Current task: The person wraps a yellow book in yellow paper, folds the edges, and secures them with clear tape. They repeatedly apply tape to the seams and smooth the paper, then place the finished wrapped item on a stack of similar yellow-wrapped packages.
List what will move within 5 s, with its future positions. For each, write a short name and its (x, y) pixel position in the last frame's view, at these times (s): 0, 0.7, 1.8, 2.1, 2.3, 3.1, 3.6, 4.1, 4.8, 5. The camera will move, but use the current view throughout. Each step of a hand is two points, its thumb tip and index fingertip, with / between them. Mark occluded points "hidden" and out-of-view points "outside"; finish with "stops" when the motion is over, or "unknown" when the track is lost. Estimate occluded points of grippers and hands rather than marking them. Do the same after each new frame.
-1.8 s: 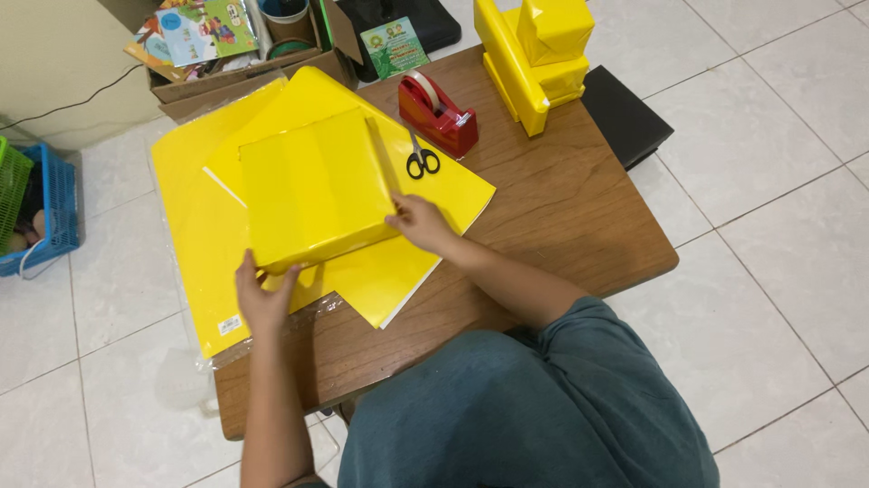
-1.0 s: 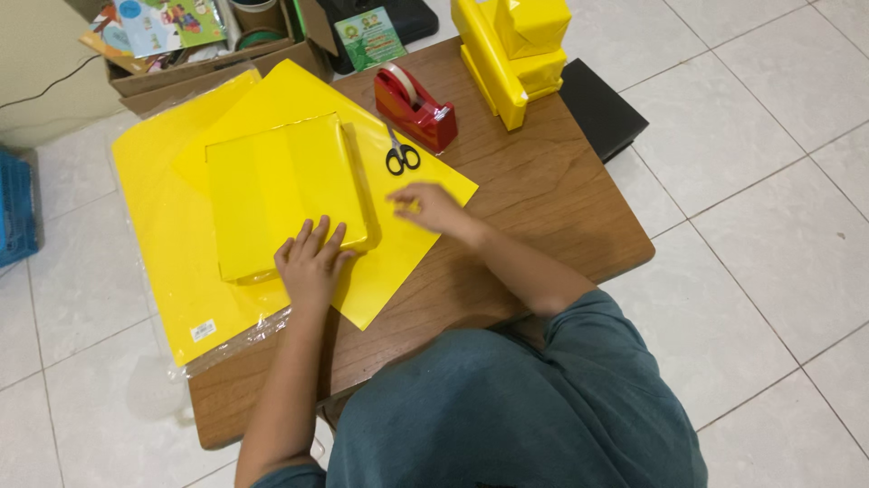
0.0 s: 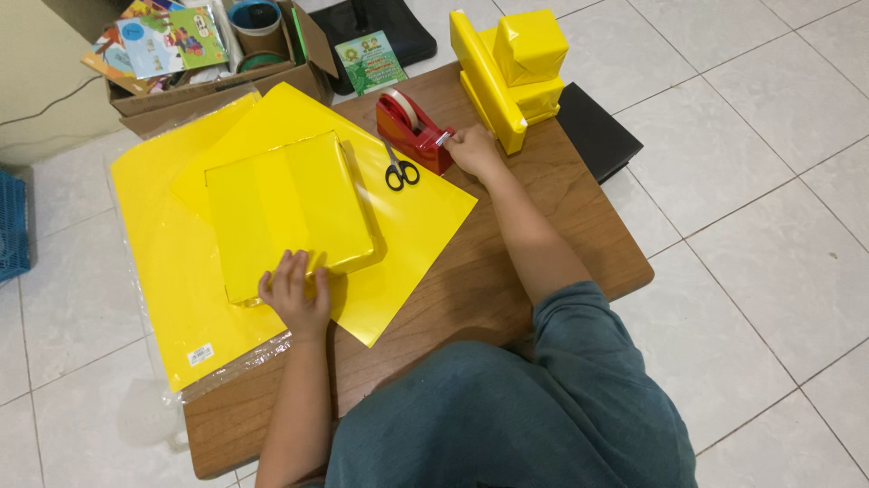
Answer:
large flat yellow-wrapped box: (289, 217) (296, 217) (291, 217) (292, 217) (292, 218) (293, 210) (290, 210) (283, 244) (323, 229) (323, 230)
left hand: (320, 269)/(306, 254) (291, 276)/(267, 268) (361, 265)/(356, 269) (358, 263)/(354, 267) (359, 263)/(355, 266) (355, 259)/(350, 254) (247, 272)/(192, 281) (210, 282)/(170, 294) (233, 231)/(211, 228) (268, 263)/(238, 261)
right hand: (446, 141)/(453, 148) (461, 156)/(461, 158) (375, 256)/(366, 238) (373, 253)/(369, 232) (368, 257)/(367, 235) (366, 259)/(366, 252) (369, 240)/(371, 214) (382, 269)/(372, 245) (422, 210)/(421, 183) (413, 223)/(411, 194)

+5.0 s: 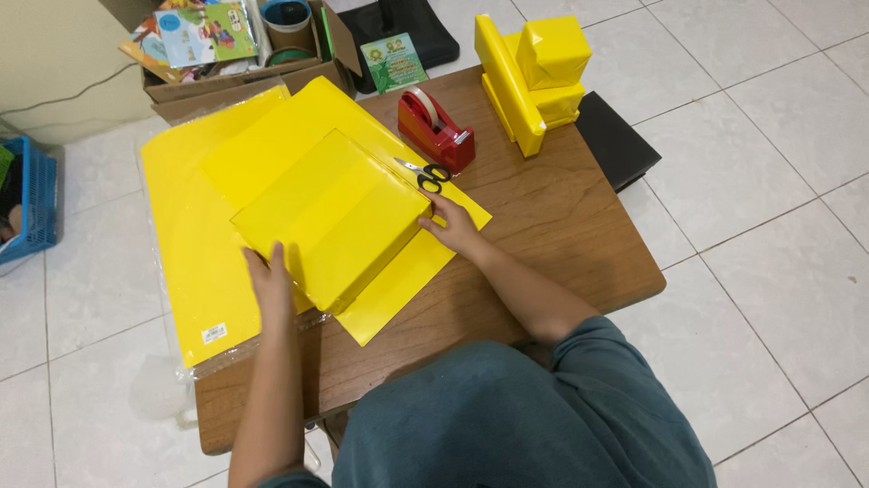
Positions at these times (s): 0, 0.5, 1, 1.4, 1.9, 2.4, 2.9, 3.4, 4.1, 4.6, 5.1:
large flat yellow-wrapped box: (333, 220) (334, 200) (334, 195) (335, 190) (315, 193) (315, 193) (315, 193) (315, 193) (318, 186) (318, 187) (311, 185)
left hand: (277, 249)/(248, 245) (273, 244)/(269, 228) (324, 277)/(317, 256) (320, 272)/(314, 255) (317, 271)/(309, 254) (307, 273)/(293, 259) (299, 278)/(281, 265) (285, 279)/(266, 267) (306, 276)/(300, 265) (319, 273)/(302, 267) (314, 268)/(302, 265)
right hand: (421, 218)/(421, 190) (416, 214)/(421, 184) (423, 217)/(421, 185) (418, 221)/(422, 183) (416, 177)/(413, 153) (449, 128)/(455, 132) (466, 144)/(472, 151) (469, 153)/(473, 154) (330, 268)/(323, 264) (325, 268)/(322, 254) (319, 266)/(316, 256)

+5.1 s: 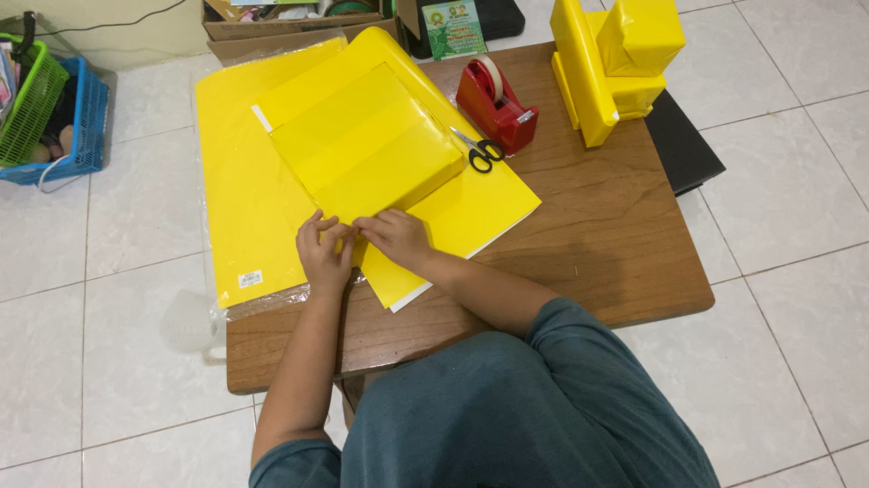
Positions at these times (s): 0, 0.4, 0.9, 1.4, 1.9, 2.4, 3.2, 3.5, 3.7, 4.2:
large flat yellow-wrapped box: (365, 148) (367, 148) (374, 154) (358, 153) (384, 153) (390, 157) (383, 151) stops
left hand: (354, 232)/(345, 227) (357, 230)/(351, 227) (364, 238)/(357, 222) (325, 233)/(311, 221) (356, 241)/(341, 223) (418, 231)/(406, 206) (419, 225)/(411, 196) (421, 228)/(413, 198) (420, 228)/(412, 197) (428, 221)/(418, 199)
right hand: (362, 231)/(360, 220) (374, 228)/(375, 212) (458, 160)/(466, 138) (447, 167)/(446, 148) (465, 198)/(467, 170) (522, 107)/(524, 111) (524, 129)/(528, 132) (529, 138)/(535, 141) (517, 151)/(517, 154) (453, 196)/(452, 188)

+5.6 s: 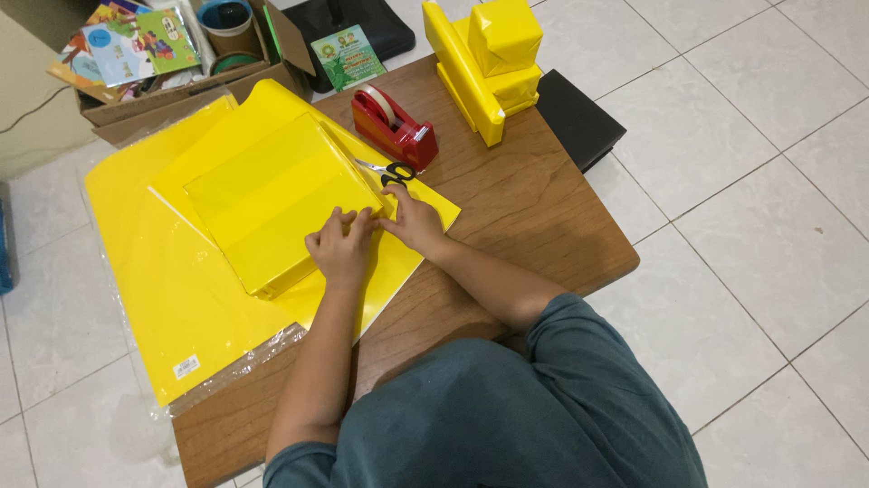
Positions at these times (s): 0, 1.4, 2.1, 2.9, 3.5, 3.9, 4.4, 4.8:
long narrow yellow-wrapped box: (463, 73) (463, 73) (366, 69) (265, 210) stops
left hand: (369, 219)/(364, 209) (373, 216)/(371, 212) (297, 229)/(267, 209) (338, 236)/(309, 204) (335, 235)/(307, 209) (336, 238)/(308, 211) (335, 234)/(306, 209) (333, 231)/(304, 208)
right hand: (379, 223)/(386, 191) (433, 164)/(439, 144) (431, 164)/(444, 140) (362, 241)/(338, 204) (398, 126)/(408, 132) (406, 130)/(415, 135) (412, 130)/(423, 136) (426, 136)/(426, 143)

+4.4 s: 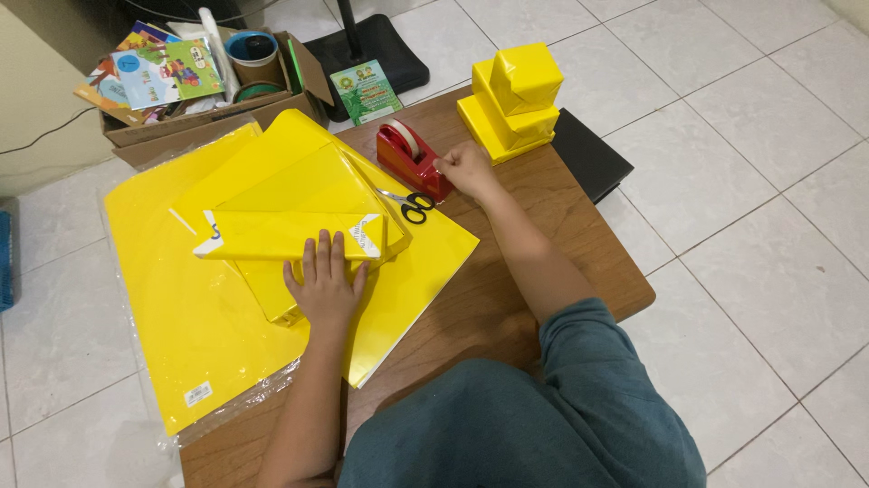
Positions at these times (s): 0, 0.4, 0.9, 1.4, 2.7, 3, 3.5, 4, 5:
long narrow yellow-wrapped box: (289, 236) (289, 235) (287, 235) (289, 241) (303, 253) (300, 253) (298, 253) (296, 254) (283, 247)
left hand: (362, 261)/(335, 237) (359, 258)/(333, 236) (361, 258)/(338, 236) (358, 252)/(332, 237) (371, 218)/(367, 218) (361, 212)/(355, 211) (361, 213)/(355, 214) (367, 219)/(362, 215) (151, 275)/(190, 274)
right hand: (437, 163)/(447, 168) (449, 168)/(448, 174) (446, 173)/(454, 174) (440, 180)/(447, 182) (386, 228)/(378, 217) (381, 218)/(381, 188) (378, 215)/(383, 189) (385, 219)/(377, 213) (366, 244)/(359, 211)

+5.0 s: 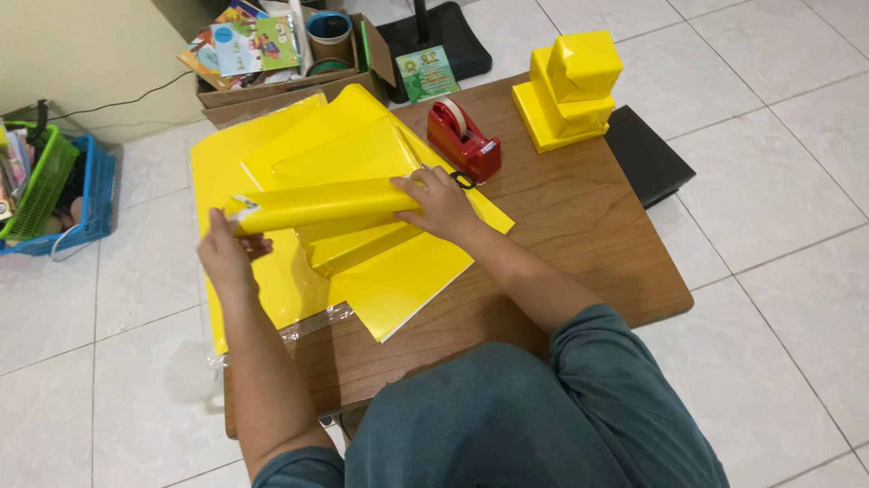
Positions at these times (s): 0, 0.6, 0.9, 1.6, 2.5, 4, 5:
large flat yellow-wrapped box: (348, 190) (348, 190) (348, 190) (348, 190) (348, 190) (363, 181) (307, 170)
long narrow yellow-wrapped box: (326, 205) (355, 186) (337, 194) (310, 206) (352, 190) (361, 195) (371, 144)
left hand: (213, 213)/(245, 219) (361, 216)/(330, 196) (343, 229)/(311, 208) (326, 241)/(294, 216) (363, 205)/(344, 180) (353, 190)/(314, 173) (302, 212)/(233, 168)
right hand: (401, 214)/(399, 181) (383, 220)/(387, 214) (367, 232)/(376, 212) (347, 253)/(355, 222) (364, 219)/(359, 183) (411, 198)/(413, 169) (401, 207)/(400, 153)

